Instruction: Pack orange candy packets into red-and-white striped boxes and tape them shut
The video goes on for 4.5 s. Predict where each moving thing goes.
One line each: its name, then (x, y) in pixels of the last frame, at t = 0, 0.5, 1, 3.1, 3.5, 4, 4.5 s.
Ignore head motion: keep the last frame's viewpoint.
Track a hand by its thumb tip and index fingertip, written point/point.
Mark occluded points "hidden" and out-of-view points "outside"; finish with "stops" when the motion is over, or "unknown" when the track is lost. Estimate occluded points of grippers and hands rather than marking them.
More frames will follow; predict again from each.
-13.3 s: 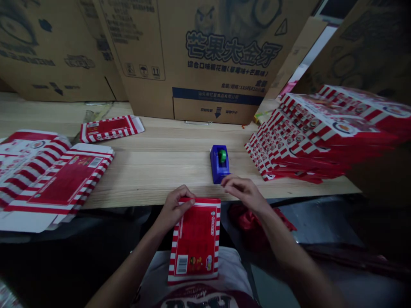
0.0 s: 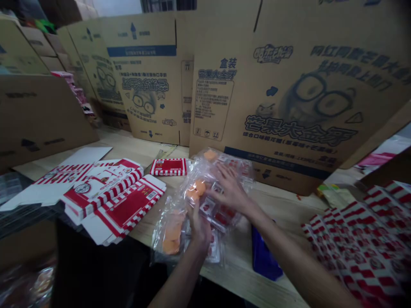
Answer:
red-and-white striped box: (170, 167) (170, 167) (170, 167) (172, 163) (147, 161) outside (114, 289)
bunch of orange candy packets: (204, 201) (199, 214) (199, 217) (210, 204) stops
clear packet of orange candy: hidden hidden hidden hidden (173, 258) (180, 252) (186, 272)
right hand: (208, 189)/(209, 169) (204, 230)/(204, 198) (215, 241)/(214, 211) (189, 239)/(182, 238) (180, 229)/(181, 230) (173, 235)/(173, 217) (177, 257)/(165, 240)

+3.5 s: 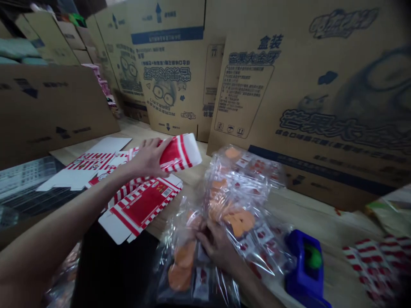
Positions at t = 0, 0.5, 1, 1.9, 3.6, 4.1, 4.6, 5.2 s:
red-and-white striped box: (168, 156) (109, 307) (132, 288) outside hidden outside outside outside
clear packet of orange candy: (191, 265) (199, 259) (205, 283) outside hidden outside outside hidden
clear packet of orange candy: (254, 235) (254, 235) (254, 235) (254, 235) (337, 199) (309, 230) stops
left hand: (170, 174)/(171, 140) outside/(130, 260) (145, 300)/(158, 251) outside/(159, 276) unknown
right hand: (200, 233)/(200, 235) (192, 238)/(191, 218) (195, 263)/(183, 243) outside (338, 202)/(368, 201) (308, 245)/(312, 231) outside outside/(267, 293)

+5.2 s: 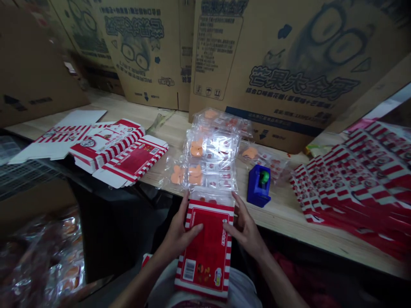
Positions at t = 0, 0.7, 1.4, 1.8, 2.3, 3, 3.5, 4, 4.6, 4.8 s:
red-and-white striped box: (206, 246) (212, 240) (207, 239) (204, 239) (203, 238) (210, 239) (220, 238) (215, 239) (218, 253) (223, 262)
left hand: (200, 223)/(185, 192) (201, 215)/(195, 194) (195, 209)/(197, 203) (196, 207)/(195, 208) (196, 210)/(198, 211) (199, 207)/(200, 206) (204, 206)/(202, 204) (204, 205)/(200, 205) (216, 209)/(212, 211) (223, 212)/(219, 216)
right hand: (226, 219)/(231, 193) (227, 217)/(232, 200) (221, 210)/(221, 215) (216, 208)/(218, 209) (217, 212)/(218, 211) (247, 198)/(247, 197) (263, 189)/(261, 192) (263, 204)/(258, 205) (254, 208)/(253, 214) (233, 220)/(243, 224)

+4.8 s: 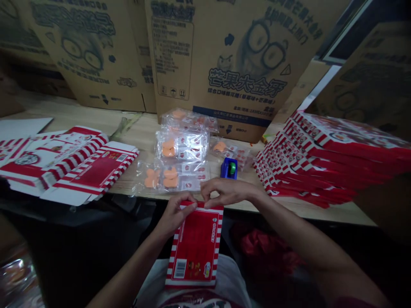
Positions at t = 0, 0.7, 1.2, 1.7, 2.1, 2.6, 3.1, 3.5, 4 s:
red-and-white striped box: (196, 244) (195, 244) (144, 248) (168, 229) (171, 217) stops
red-and-white striped box: (100, 169) (100, 169) (100, 169) (100, 169) (104, 171) (98, 169) (90, 167) (146, 201) (167, 201)
clear packet of orange candy: (186, 178) (186, 189) (183, 188) (187, 182) (186, 185) (184, 188) (187, 186) (191, 183) (196, 179)
left hand: (198, 203)/(195, 208) (186, 217)/(187, 217) (108, 242)/(105, 241) (146, 222)/(141, 216) (125, 172)/(103, 153) unknown
right hand: (206, 208)/(215, 209) (195, 205)/(194, 211) (186, 206)/(184, 178) (191, 191)/(192, 171) (192, 190)/(192, 171) (190, 207)/(184, 176) (189, 204)/(184, 176) (190, 205)/(191, 175) (187, 205)/(192, 191)

